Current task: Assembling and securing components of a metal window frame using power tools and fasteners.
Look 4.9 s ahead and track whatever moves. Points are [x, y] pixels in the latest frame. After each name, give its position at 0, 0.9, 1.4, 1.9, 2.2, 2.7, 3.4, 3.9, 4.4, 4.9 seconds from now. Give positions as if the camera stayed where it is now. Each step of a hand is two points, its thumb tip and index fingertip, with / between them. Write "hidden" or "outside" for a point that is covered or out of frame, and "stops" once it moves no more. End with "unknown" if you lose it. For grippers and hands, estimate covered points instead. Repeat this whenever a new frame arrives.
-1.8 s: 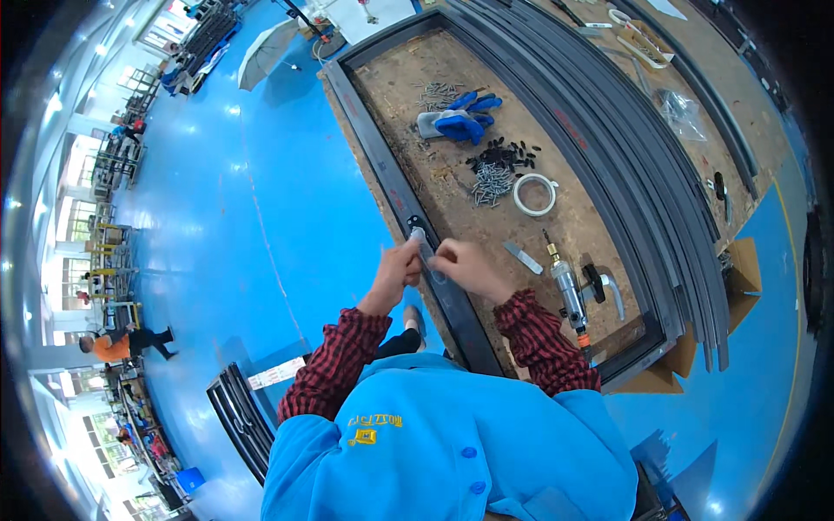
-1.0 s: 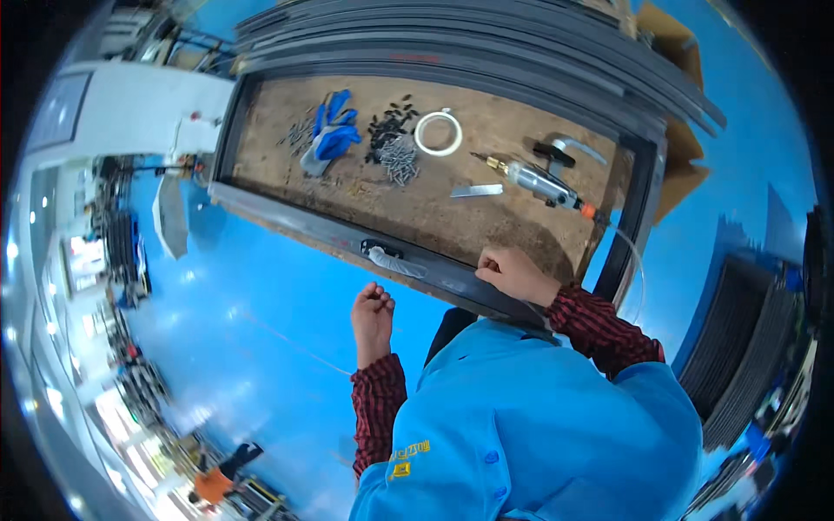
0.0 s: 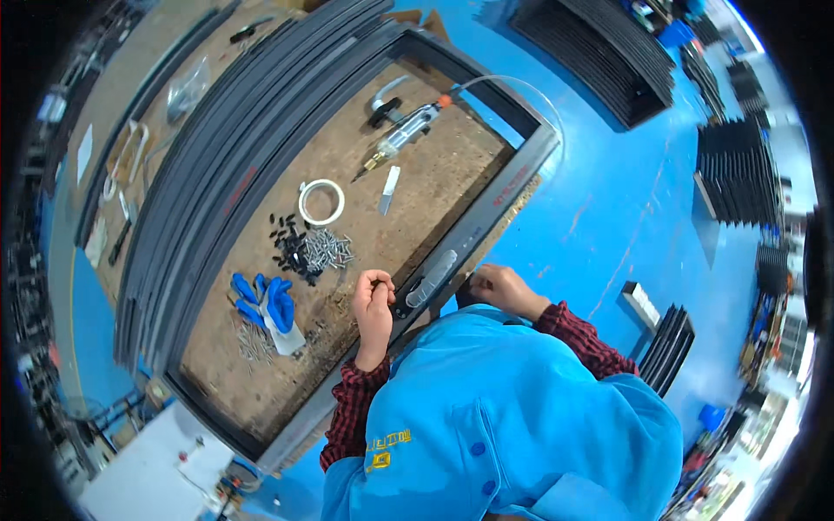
gray plastic-wrapped window handle: [431, 277] [431, 277] [425, 288] [430, 283] [430, 283] [426, 286] [389, 276] [395, 286] [393, 289] [423, 279]
left hand: [386, 284]/[388, 276] [419, 309]/[405, 291] [420, 309]/[398, 291] [356, 343]/[374, 362] [356, 330]/[369, 338] [357, 335]/[366, 340] stops
right hand: [479, 290]/[475, 286] [459, 286]/[460, 284] [440, 298]/[433, 270] [476, 243]/[429, 222] [448, 253]/[390, 257] [453, 275]/[398, 285] [301, 298]/[277, 311] [383, 271]/[376, 294] [370, 268]/[352, 288] [445, 261]/[441, 251]

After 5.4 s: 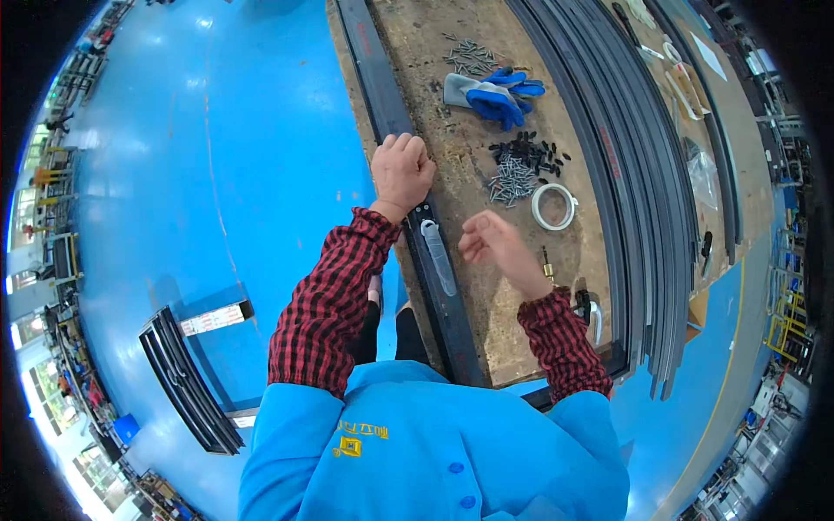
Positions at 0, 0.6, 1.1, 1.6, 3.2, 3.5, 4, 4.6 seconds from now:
gray plastic-wrapped window handle: [438, 257] [448, 224] [436, 241] [440, 258] [440, 258] [439, 260] [442, 244] [448, 264]
right hand: [474, 229]/[466, 241] [454, 231]/[464, 229] [429, 249]/[424, 264] [475, 255]/[464, 259] [454, 314]/[466, 315] [443, 295]/[463, 290] [454, 258]/[467, 254] [487, 247]/[513, 216]

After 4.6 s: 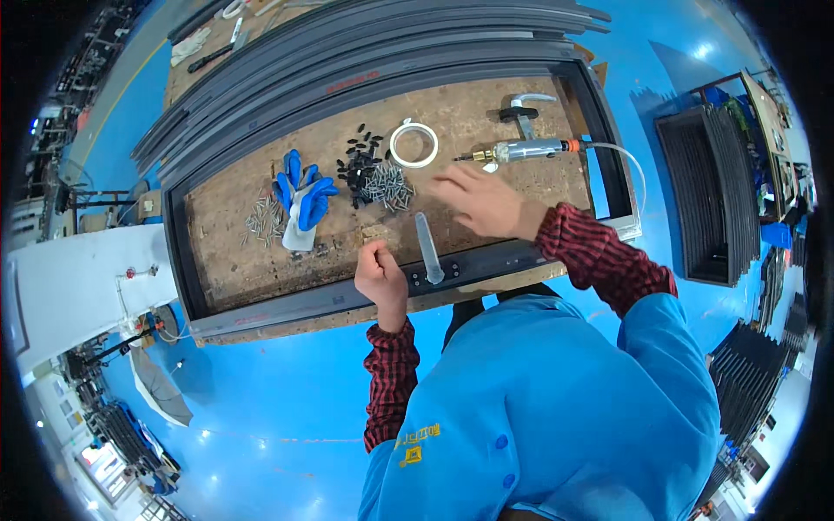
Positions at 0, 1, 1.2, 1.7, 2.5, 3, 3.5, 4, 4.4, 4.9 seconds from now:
silver pneumatic screwdriver: [528, 150] [528, 150] [528, 150] [533, 145] [583, 228] [581, 295] [633, 360] [517, 461] [534, 393] [538, 186]
left hand: [380, 249]/[383, 241] [365, 219]/[371, 212] [377, 195]/[378, 188] [390, 200]/[391, 191] [507, 212]/[514, 193] [518, 295]/[523, 294] [553, 342]/[566, 332] [454, 293]/[476, 249] [428, 280]/[440, 252] [434, 291]/[437, 264]
right hand: [452, 222]/[423, 200] [532, 273]/[539, 260] [537, 218]/[542, 215] [517, 139]/[523, 150] [538, 225]/[565, 210] [558, 313]/[582, 260] [603, 419]/[622, 392] [499, 433]/[510, 433] [541, 379]/[544, 373] [567, 177]/[554, 180]

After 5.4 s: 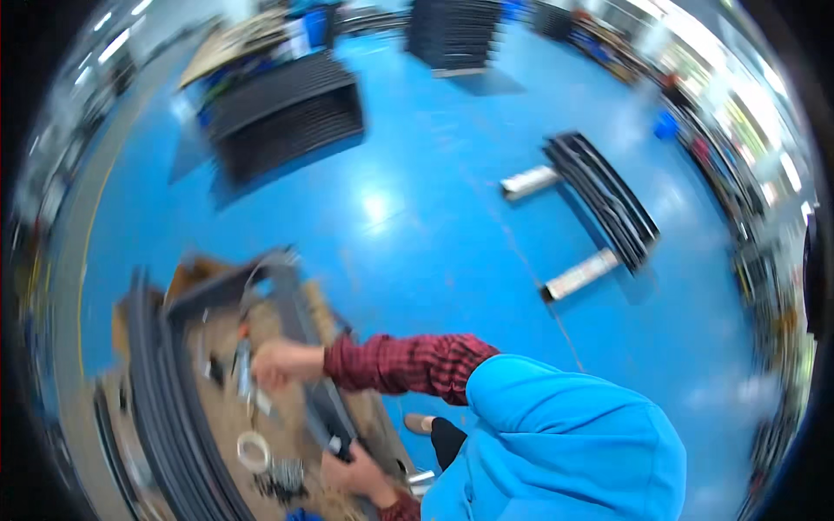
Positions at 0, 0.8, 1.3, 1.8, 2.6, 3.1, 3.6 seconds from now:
left hand: [352, 448]/[327, 450] [533, 286]/[530, 281] [573, 181]/[571, 181] [590, 188]/[587, 191] [583, 191]/[573, 193] stops
right hand: [256, 370]/[263, 377] [575, 284]/[572, 291] [609, 267]/[606, 270] [615, 263]/[617, 264] [612, 241]/[617, 237] [612, 223]/[612, 221] [613, 219]/[616, 214]

